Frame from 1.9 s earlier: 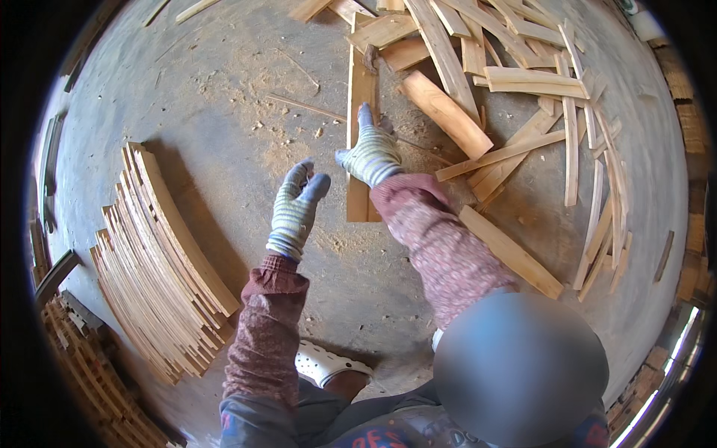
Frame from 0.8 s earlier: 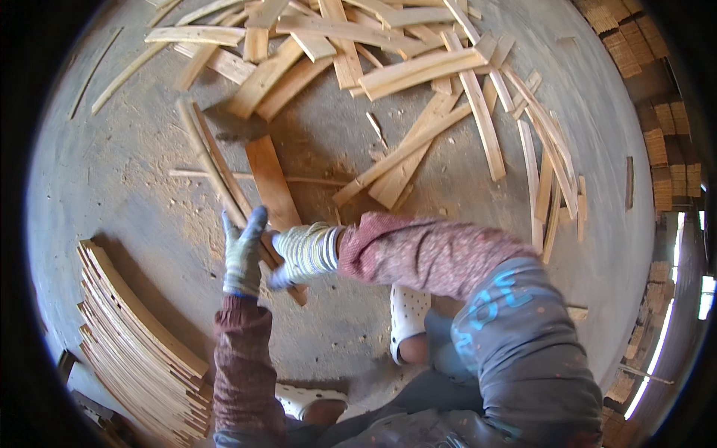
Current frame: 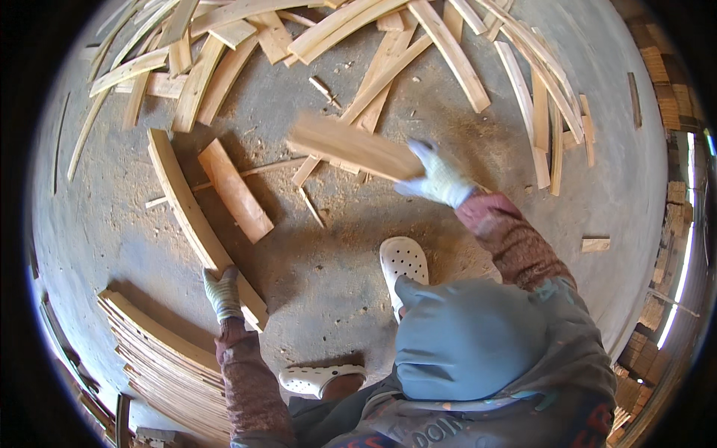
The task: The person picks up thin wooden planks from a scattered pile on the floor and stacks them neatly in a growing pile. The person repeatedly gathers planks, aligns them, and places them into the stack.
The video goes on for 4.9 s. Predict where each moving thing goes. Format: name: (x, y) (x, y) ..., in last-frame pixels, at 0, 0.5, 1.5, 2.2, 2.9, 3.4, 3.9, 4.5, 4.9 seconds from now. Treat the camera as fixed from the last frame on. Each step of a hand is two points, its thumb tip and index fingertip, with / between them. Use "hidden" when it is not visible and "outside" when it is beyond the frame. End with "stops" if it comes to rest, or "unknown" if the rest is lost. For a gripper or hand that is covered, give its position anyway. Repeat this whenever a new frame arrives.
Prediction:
bundle of long curved planks: (196, 230) (256, 198) (180, 259) (176, 252) (181, 252) (174, 308) (184, 276) (220, 213) (197, 236)
short reddish plank: (235, 190) (235, 190) (235, 190) (235, 190) (235, 190) (235, 190) (235, 158) (395, 88) (459, 156)
wide tan plank: (358, 148) (293, 200) hidden hidden hidden hidden hidden hidden hidden
narrow wooden strip: (364, 101) (364, 101) (469, 157) (469, 182) (468, 230) stops
long pale plank: (378, 95) (378, 95) (378, 95) (378, 95) (378, 95) (378, 95) (378, 95) (378, 95) (419, 106)
left hand: (232, 265)/(221, 264) (317, 234)/(260, 230) (211, 288)/(198, 290) (219, 283)/(203, 290) (218, 278)/(202, 285) (199, 309)/(191, 321) (214, 281)/(205, 291) (247, 224)/(235, 226) (233, 253)/(221, 262)
right hand: (395, 188)/(407, 142) (241, 186)/(252, 186) (492, 184)/(502, 161) (295, 11)/outside (518, 85)/(522, 91) (389, 160)/(366, 122) (263, 188)/(246, 173) (372, 117)/(400, 74) (476, 195)/(487, 145)

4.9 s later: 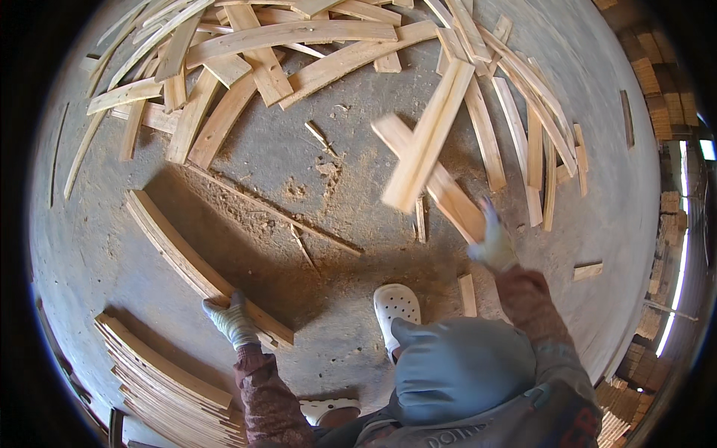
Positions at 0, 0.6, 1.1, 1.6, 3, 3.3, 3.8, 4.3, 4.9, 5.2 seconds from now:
bundle of long curved planks: (199, 274) (198, 274) (194, 278) (194, 247) (177, 339) (169, 338) (175, 345) stops
short reddish plank: (457, 206) (541, 244) (535, 249) hidden (200, 357) (208, 354) (150, 394) (137, 418) (145, 412) (144, 413)
long pale plank: (420, 162) (514, 224) (538, 225) hidden hidden hidden hidden hidden hidden hidden
left hand: (235, 293)/(223, 301) (232, 294)/(221, 304) (227, 293)/(217, 304) (221, 290)/(206, 295) (206, 380)/(184, 381) (214, 383)/(194, 383) (181, 399)/(170, 396) (151, 419)/(146, 423) (161, 416)/(155, 418) (156, 413)/(151, 418)
right hand: (473, 244)/(485, 196) (540, 268)/(561, 236) (519, 260)/(535, 251) (481, 172)/(508, 153) (203, 369)/(199, 346) (204, 361)/(207, 347) (172, 383)/(152, 358) (192, 367)/(162, 352) (194, 368)/(162, 357) (192, 365)/(161, 351)

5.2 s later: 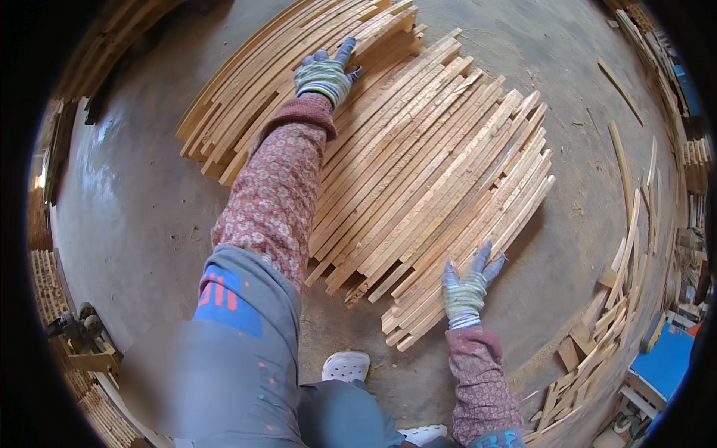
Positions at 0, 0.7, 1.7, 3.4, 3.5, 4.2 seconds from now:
left hand: (359, 69)/(348, 40) (379, 80)/(390, 63) (430, 318)/(457, 301) outside outside outside/(492, 445)
right hand: (450, 266)/(491, 242) (454, 273)/(500, 250) outside outside outside outside

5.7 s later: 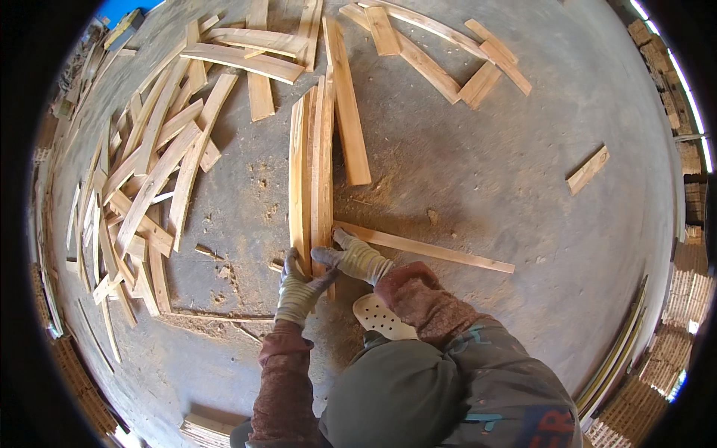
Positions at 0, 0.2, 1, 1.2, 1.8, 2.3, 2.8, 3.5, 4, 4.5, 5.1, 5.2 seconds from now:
bundle of curved golden planks: (310, 179) (309, 175) (304, 157) (316, 155) (322, 151) (247, 263) (187, 404) (220, 409) (214, 410) (214, 410) (214, 410) hidden
flat golden plank: (348, 103) (348, 103) (330, 131) hidden hidden hidden hidden hidden hidden hidden hidden hidden
knotty curved plank: (412, 56) (412, 56) (412, 56) (412, 56) (404, 60) (347, 121) (219, 169) (199, 395) (209, 406) hidden hidden hidden
bunch of short planks: (479, 85) (479, 85) (479, 85) (479, 85) (479, 85) (479, 85) (479, 85) (479, 85) (479, 85) (479, 85) (422, 128) (420, 104)
left hand: (332, 273)/(298, 250) (336, 273)/(286, 247) (325, 229)/(284, 213) (344, 247)/(289, 209) (348, 244)/(296, 204) (261, 330)/(217, 283) (231, 433)/(201, 436) (256, 416)/(245, 428) (252, 407)/(231, 406) (253, 405)/(233, 406) (206, 415)/(191, 405) (191, 387)/(176, 374)
right hand: (313, 255)/(334, 229) (314, 242)/(322, 235) (326, 215)/(340, 189) (354, 158)/(364, 148) (425, 104)/(450, 87) (407, 146)/(393, 153) (323, 194)/(323, 188) (245, 414)/(246, 397) (234, 375)/(229, 357) (470, 208)/(484, 181) (401, 161)/(436, 137) (397, 134)/(428, 112)

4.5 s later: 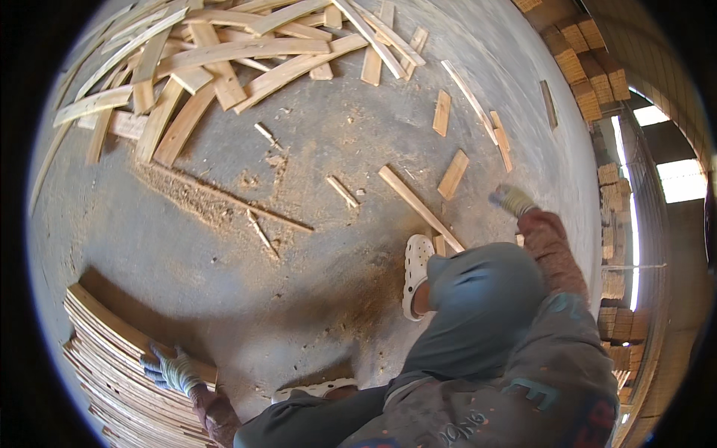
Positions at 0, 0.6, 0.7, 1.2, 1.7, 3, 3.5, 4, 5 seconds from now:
bunch of short planks: (453, 174) (451, 154) (458, 139) (439, 103) (512, 135) (471, 160) (468, 160) (432, 155) (428, 150)
left hand: (178, 349)/(150, 342) (130, 327)/(109, 305) (143, 265)/(125, 240) (363, 168)/(356, 148) (353, 155)/(345, 141) (429, 193)/(423, 185) (442, 194)/(435, 188) (451, 164)/(423, 157) (433, 190)/(430, 153)
right hand: (487, 197)/(493, 190) (434, 165)/(457, 164) (440, 148)/(459, 146) (437, 119)/(453, 113) (504, 140)/(506, 145) (456, 176)/(479, 167) (452, 170)/(477, 165) (442, 150)/(433, 149) (433, 124)/(440, 115)

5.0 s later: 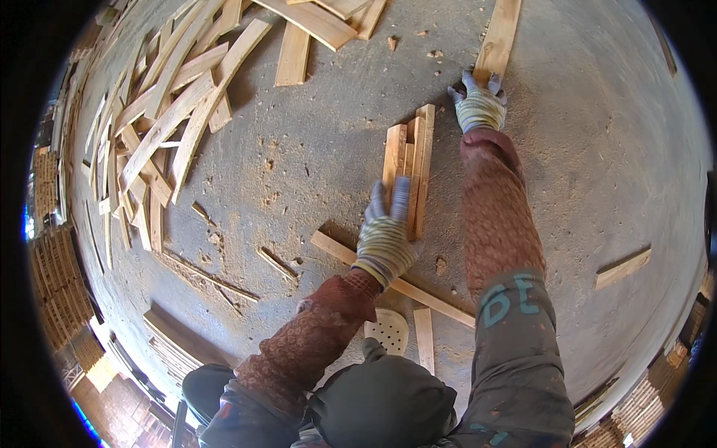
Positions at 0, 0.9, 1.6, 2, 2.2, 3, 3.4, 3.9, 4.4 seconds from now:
bunch of short planks: (408, 170) (202, 273) (193, 351) (195, 340) (192, 339) (145, 341) (161, 333) (177, 340) (177, 340)
long pale curved plank: (499, 39) (249, 167) (185, 278) (185, 278) (185, 278) (185, 278) (185, 278) (200, 281) (174, 326)
left hand: (414, 243)/(404, 182) (231, 297)/(189, 248) (226, 362)/(198, 348) (229, 348)/(208, 339) (224, 348)/(200, 343) (217, 358)/(198, 351) (225, 362)/(202, 352) (231, 364)/(207, 356) (209, 373)/(201, 372)
right hand: (444, 96)/(457, 74) (304, 310)/(299, 260) (197, 352)/(197, 330) (191, 338)/(196, 322) (191, 334)/(197, 319) (152, 345)/(148, 322) (174, 339)/(174, 320) (221, 289)/(203, 255) (192, 331)/(192, 313)

